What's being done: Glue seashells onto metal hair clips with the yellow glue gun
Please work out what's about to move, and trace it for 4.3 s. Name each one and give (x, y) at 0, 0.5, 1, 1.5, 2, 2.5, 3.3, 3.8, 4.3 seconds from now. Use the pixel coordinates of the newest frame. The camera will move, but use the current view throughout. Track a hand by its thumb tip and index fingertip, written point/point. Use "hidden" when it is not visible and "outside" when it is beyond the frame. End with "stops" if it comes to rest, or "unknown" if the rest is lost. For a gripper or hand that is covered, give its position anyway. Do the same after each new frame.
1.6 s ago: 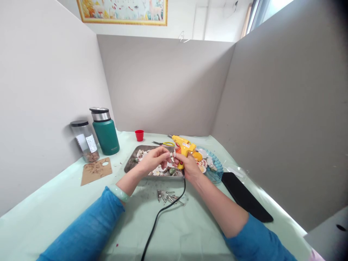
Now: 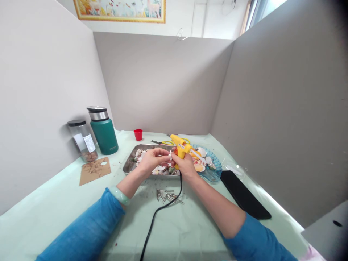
left hand: (172, 158)/(169, 156) (171, 157)/(169, 155) (170, 157)/(167, 155) (170, 157)/(167, 155) (170, 157)/(167, 156) (170, 157)/(168, 155) (168, 158)/(168, 156) (168, 159)/(168, 157) (165, 156)/(166, 153)

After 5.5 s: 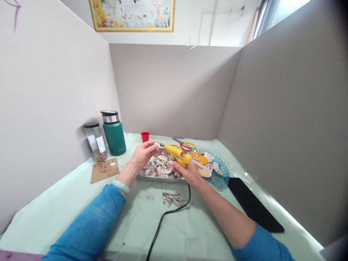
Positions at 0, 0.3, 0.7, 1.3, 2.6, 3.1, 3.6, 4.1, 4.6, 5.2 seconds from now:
yellow glue gun: (179, 154) (179, 154) (179, 155) (179, 155) (186, 149) (186, 149) (180, 153) stops
small white seashell: (157, 145) (158, 146) (158, 146) (159, 146) (172, 159) (170, 156) (158, 145) stops
left hand: (157, 146)/(156, 143) (158, 147)/(158, 144) (158, 146)/(157, 144) (158, 147)/(158, 145) (170, 159)/(171, 157) (168, 156)/(169, 154) (159, 146)/(158, 144) stops
right hand: (172, 162)/(172, 162) (172, 162)/(172, 161) (172, 162)/(172, 162) (172, 162)/(172, 162) (177, 159)/(179, 154) (177, 159)/(178, 155) (173, 161)/(173, 161) stops

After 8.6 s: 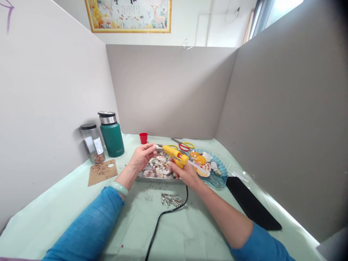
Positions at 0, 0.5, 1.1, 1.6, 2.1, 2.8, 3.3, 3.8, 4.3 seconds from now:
yellow glue gun: (177, 155) (181, 152) stops
small white seashell: (156, 146) (157, 148) (168, 164) (169, 161) stops
left hand: (156, 148)/(157, 145) (158, 149)/(158, 147) (167, 164)/(169, 163) (169, 162)/(169, 158) (170, 162)/(168, 160) (171, 162)/(169, 160) (171, 163)/(169, 161) (171, 165)/(169, 162) (171, 161)/(170, 160)
right hand: (170, 163)/(170, 162) (172, 159)/(173, 158) stops

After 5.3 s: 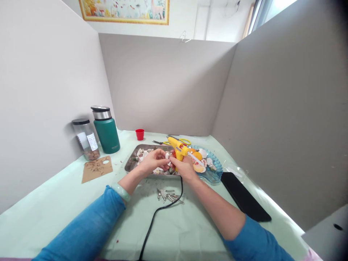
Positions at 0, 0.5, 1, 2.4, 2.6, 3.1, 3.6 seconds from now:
left hand: (172, 161)/(166, 158) (172, 161)/(166, 158) (171, 160)/(167, 157) (166, 154)/(164, 153) (166, 155)/(164, 154) stops

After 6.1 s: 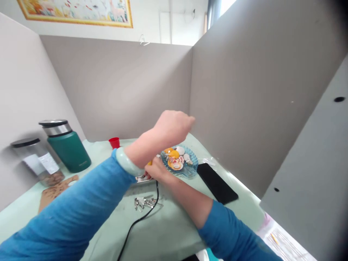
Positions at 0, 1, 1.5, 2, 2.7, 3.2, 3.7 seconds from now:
left hand: (184, 128)/(185, 130) (124, 167)/(129, 166) (125, 174)/(128, 172) (130, 161)/(134, 162) (125, 159)/(128, 160) (135, 164)/(134, 165) (125, 164)/(126, 164)

